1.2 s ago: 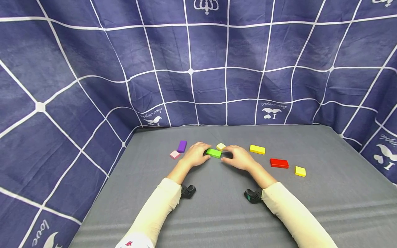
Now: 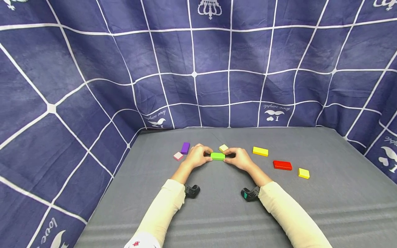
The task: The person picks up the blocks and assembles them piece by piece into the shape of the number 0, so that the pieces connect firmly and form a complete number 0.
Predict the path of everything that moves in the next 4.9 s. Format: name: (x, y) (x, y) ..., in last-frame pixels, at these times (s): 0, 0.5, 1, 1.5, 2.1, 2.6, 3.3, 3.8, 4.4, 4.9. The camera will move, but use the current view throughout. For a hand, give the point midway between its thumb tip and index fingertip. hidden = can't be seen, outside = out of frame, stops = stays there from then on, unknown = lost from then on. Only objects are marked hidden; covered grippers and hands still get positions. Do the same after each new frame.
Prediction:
green rectangular block: (218, 156) (219, 160) (221, 167) (223, 179) (225, 194) stops
left hand: (211, 157) (212, 162) (213, 169) (214, 183) (216, 198) (215, 202) stops
right hand: (222, 158) (224, 161) (227, 169) (229, 182) (232, 197) (231, 200) (232, 200) (252, 182) (293, 169) (303, 173)

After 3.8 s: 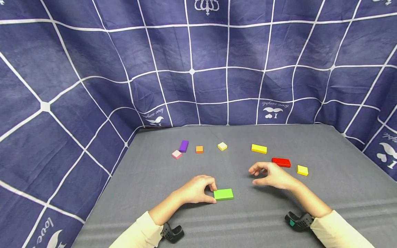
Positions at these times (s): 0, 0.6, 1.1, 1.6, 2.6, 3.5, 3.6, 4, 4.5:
small yellow square block: (303, 170) (303, 170) (303, 170) (302, 170) (289, 164) (259, 169) (256, 171) (244, 178) (237, 184)
right hand: (251, 180) (291, 166) (302, 170) (301, 173) (290, 165) (258, 173) (255, 175) (242, 183) (235, 190)

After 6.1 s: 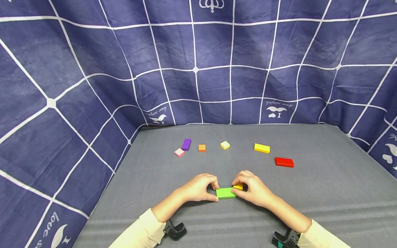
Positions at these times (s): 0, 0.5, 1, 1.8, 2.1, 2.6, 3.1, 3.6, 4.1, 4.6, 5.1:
small pink square block: (179, 152) (179, 152) (179, 152) (179, 152) (179, 152) (186, 154) (197, 167) (205, 180) (208, 186) stops
left hand: (216, 199) (217, 199) (195, 166) (177, 153) (177, 154) (184, 156) (195, 171) (203, 184) (207, 191) (209, 193) (209, 194)

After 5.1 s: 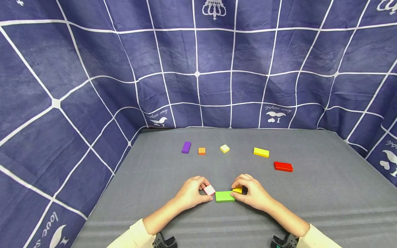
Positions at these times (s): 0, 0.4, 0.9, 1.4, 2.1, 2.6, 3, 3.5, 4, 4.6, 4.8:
red rectangular block: (283, 167) (283, 167) (283, 167) (283, 167) (283, 167) (282, 166) (282, 165) (281, 165) (276, 164) (262, 164) (256, 167)
left hand: (208, 196) (211, 192) (217, 198) stops
right hand: (231, 195) (231, 195) (231, 195) (231, 195) (261, 167) (283, 164) (282, 166) (282, 167) (276, 163) (261, 164) (254, 167)

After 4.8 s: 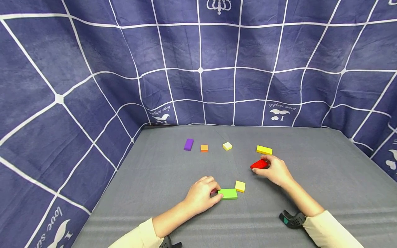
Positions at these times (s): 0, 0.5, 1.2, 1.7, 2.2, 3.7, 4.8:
red rectangular block: (259, 165) (246, 168) (239, 172) stops
left hand: (219, 196) (219, 197) (219, 197) (219, 197) (219, 197) (218, 193) (186, 146)
right hand: (257, 165) (244, 170) (237, 174) (237, 173) (238, 173) (240, 184) (240, 184)

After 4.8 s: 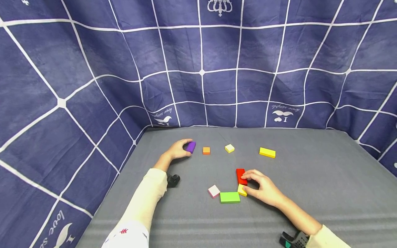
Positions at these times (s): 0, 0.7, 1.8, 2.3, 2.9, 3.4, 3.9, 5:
purple rectangular block: (191, 147) (193, 150) (206, 166) (208, 172) (209, 175) stops
left hand: (188, 148) (190, 151) (202, 168) (205, 175) (206, 178) (207, 178) (208, 179) (212, 183)

